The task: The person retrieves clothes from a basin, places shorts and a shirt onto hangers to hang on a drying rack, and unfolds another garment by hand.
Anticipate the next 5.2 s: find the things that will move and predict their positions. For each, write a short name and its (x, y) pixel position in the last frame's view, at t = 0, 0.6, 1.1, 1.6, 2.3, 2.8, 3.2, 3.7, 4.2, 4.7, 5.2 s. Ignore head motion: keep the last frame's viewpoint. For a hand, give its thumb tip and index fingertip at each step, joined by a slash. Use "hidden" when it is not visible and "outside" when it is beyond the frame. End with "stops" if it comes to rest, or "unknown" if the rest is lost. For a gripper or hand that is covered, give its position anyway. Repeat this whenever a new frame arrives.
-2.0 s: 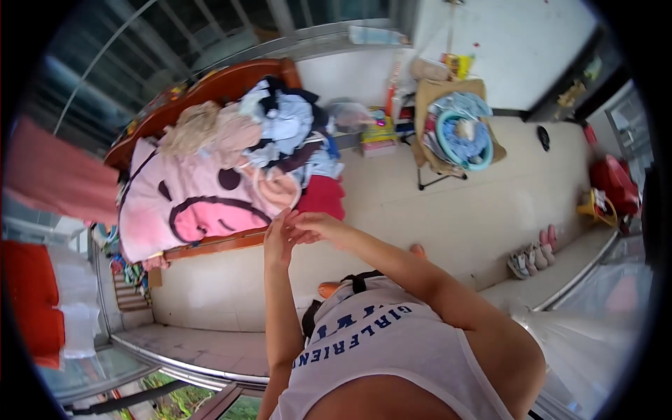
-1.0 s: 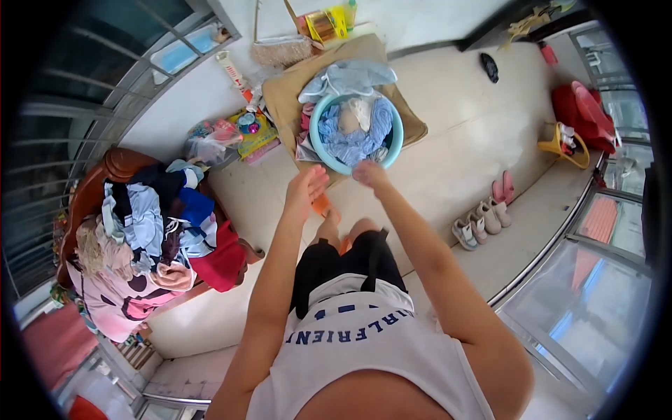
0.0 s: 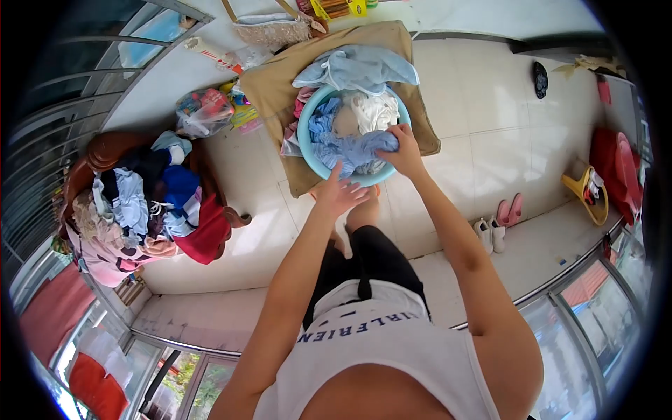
light blue striped shirt: (357, 149) (371, 141) (274, 224) (185, 338) (186, 375) (164, 392) (152, 377) (160, 355) (173, 344) (147, 355) (146, 360)
left hand: (342, 164)/(355, 178) (371, 160)/(376, 149) (231, 246)/(262, 198) (195, 360)/(178, 347) (201, 389)/(199, 385) (170, 407)/(173, 409) (164, 397)/(166, 399) (162, 368)/(164, 371) (161, 360)/(162, 361) (149, 368)/(152, 371) (145, 370)/(145, 372)
right hand: (379, 152)/(386, 135) (405, 165)/(385, 168) (287, 253)/(252, 216) (187, 348)/(163, 323) (146, 385)/(145, 385) (130, 390)/(128, 389) (125, 371)/(121, 373) (136, 349)/(132, 350) (158, 331)/(158, 330) (123, 349)/(121, 347) (122, 359)/(118, 359)

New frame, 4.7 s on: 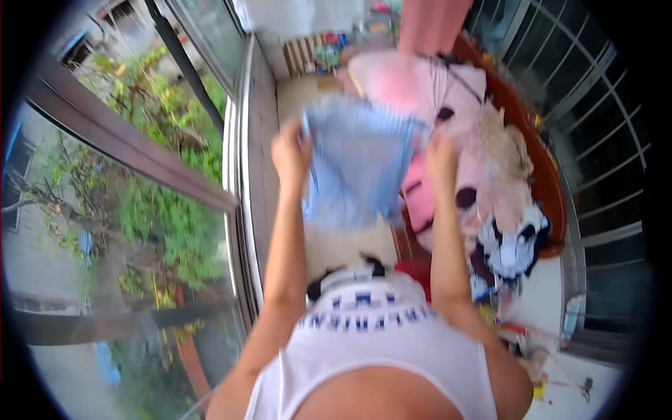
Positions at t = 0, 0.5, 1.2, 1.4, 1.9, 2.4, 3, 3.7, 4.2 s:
light blue striped shirt: (355, 163) (359, 160) (384, 169) (385, 165) (400, 150) (384, 150) (368, 153) (394, 181) (395, 163)
left hand: (312, 135)/(301, 137) (319, 124)/(312, 120) (336, 160)/(324, 155) (382, 134)/(371, 100) (395, 111)/(386, 103) (365, 109)/(366, 102) (367, 93)/(375, 106) (403, 181)/(415, 159) (373, 161)/(381, 152)
right hand: (428, 141)/(427, 133) (428, 128)/(429, 113) (428, 133)/(427, 126) (423, 110)/(420, 112) (432, 72)/(420, 71) (428, 103)/(424, 103) (414, 118)/(419, 116) (360, 143)/(357, 141) (390, 124)/(383, 121)

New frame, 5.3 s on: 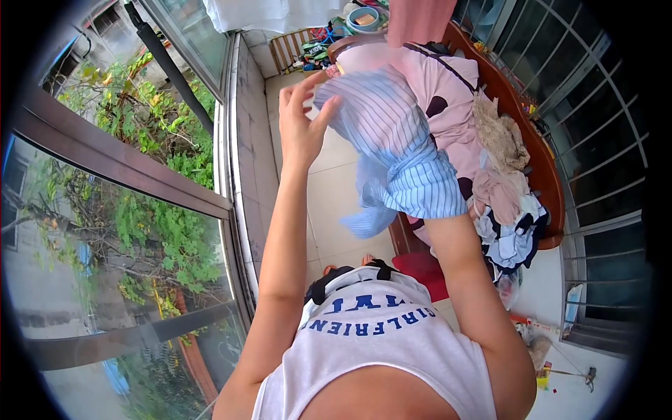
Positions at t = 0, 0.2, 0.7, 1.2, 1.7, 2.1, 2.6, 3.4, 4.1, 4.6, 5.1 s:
light blue striped shirt: (391, 152) (388, 149) (382, 154) (385, 167) (386, 165) (386, 168) (381, 161) (391, 162) (378, 143) (402, 152) (355, 165)
left hand: (336, 96)/(327, 86) (325, 85)/(323, 72) (319, 86)/(324, 87) (391, 157)/(389, 153) (365, 122)/(355, 112) (362, 126)/(355, 127) (383, 149)/(379, 148) (392, 186)/(378, 152) (296, 135)/(295, 141) (343, 131)/(331, 133) (361, 149)/(360, 123)
right hand: (370, 99)/(362, 97) (372, 102)/(364, 100) (372, 109)/(364, 108) (362, 111)/(354, 109) (367, 115)/(358, 113) (371, 122)/(362, 120) (365, 120)/(356, 118) (379, 115)/(371, 113) (548, 90)/(546, 81) (591, 79)/(598, 77) (360, 105)/(368, 106)

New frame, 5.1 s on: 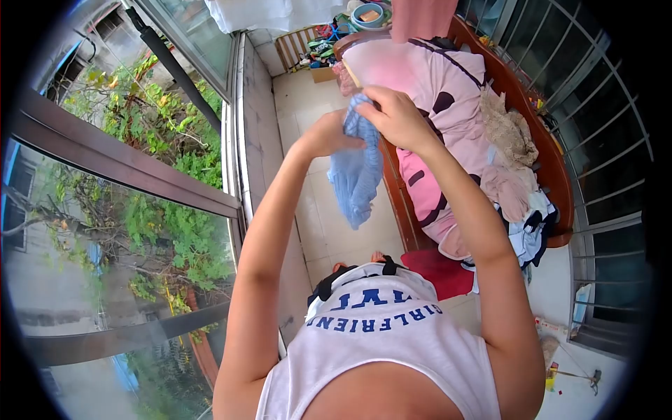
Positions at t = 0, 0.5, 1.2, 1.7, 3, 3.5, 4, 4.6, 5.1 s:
light blue striped shirt: (356, 163) (354, 172) (352, 172) (378, 164) (359, 164) (358, 157) (362, 166) (366, 153) (362, 165)
left hand: (363, 147)/(361, 121) (314, 103)/(323, 106) (346, 122)/(337, 121) (372, 150)/(367, 139) (347, 168)/(350, 149) (304, 105)/(307, 105) (356, 148)/(352, 146) (313, 114)/(307, 108) (344, 138)/(344, 134)
right hand: (358, 103)/(368, 104) (359, 155)/(363, 140) (351, 139)/(353, 138) (327, 158)/(322, 149) (328, 120)/(320, 106) (329, 130)/(322, 113) (329, 124)/(322, 106) (336, 121)/(330, 101) (322, 122)/(318, 100)

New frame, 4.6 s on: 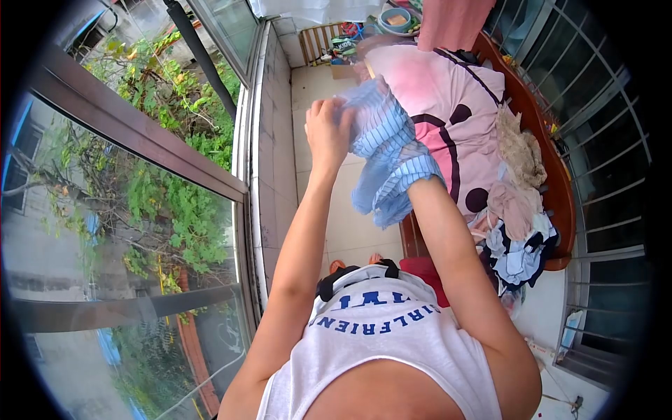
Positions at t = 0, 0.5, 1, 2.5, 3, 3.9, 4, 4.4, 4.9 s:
light blue striped shirt: (386, 152) (380, 163) (373, 162) (365, 143) (368, 163) (364, 165) (372, 171) (367, 185) (362, 148)
left hand: (340, 106)/(334, 99) (368, 134)/(368, 130) (338, 105)/(334, 106) (359, 94)/(362, 81) (318, 135)/(317, 137) (343, 168)/(336, 165) (327, 129)/(322, 134) (353, 139)/(341, 154) (326, 109)/(325, 117)
right hand: (360, 117)/(356, 97) (345, 116)/(344, 94) (351, 147)/(349, 119) (380, 96)/(376, 80) (396, 111)/(395, 96) (393, 167)/(389, 154) (408, 150)/(405, 138) (396, 162)/(396, 151) (404, 126)/(405, 117)

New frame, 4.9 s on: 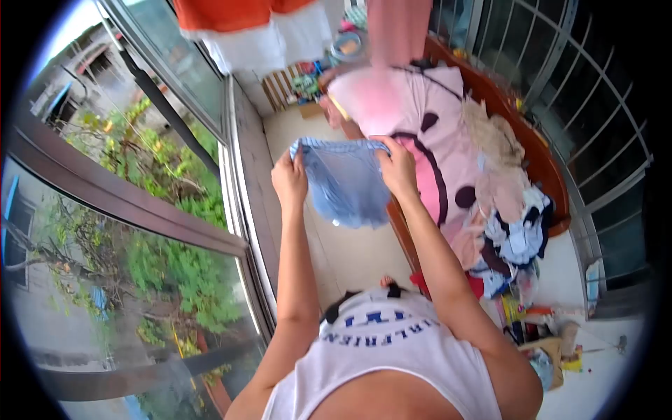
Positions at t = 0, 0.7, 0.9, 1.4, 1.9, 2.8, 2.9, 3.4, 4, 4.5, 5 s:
light blue striped shirt: (344, 181) (332, 147) (344, 131) (380, 18) (403, 21) (313, 130) (312, 140) (334, 173) (360, 174) (346, 161) (374, 130)
pale green clothes hanger: hidden hidden hidden hidden hidden (396, 125) (384, 126) (354, 133) (367, 120) (357, 136) (350, 113)
left hand: (303, 152)/(304, 160) (275, 72)/(287, 76) (326, 73)/(327, 62) outside outside (324, 69)/(299, 83) (316, 87)/(290, 99) (335, 138)/(310, 129) (345, 108)/(341, 120) (333, 122)/(331, 125) (335, 111)/(322, 122)
right hand: (377, 150)/(376, 141) (374, 64)/(365, 56) (384, 20)/(372, 18) unknown

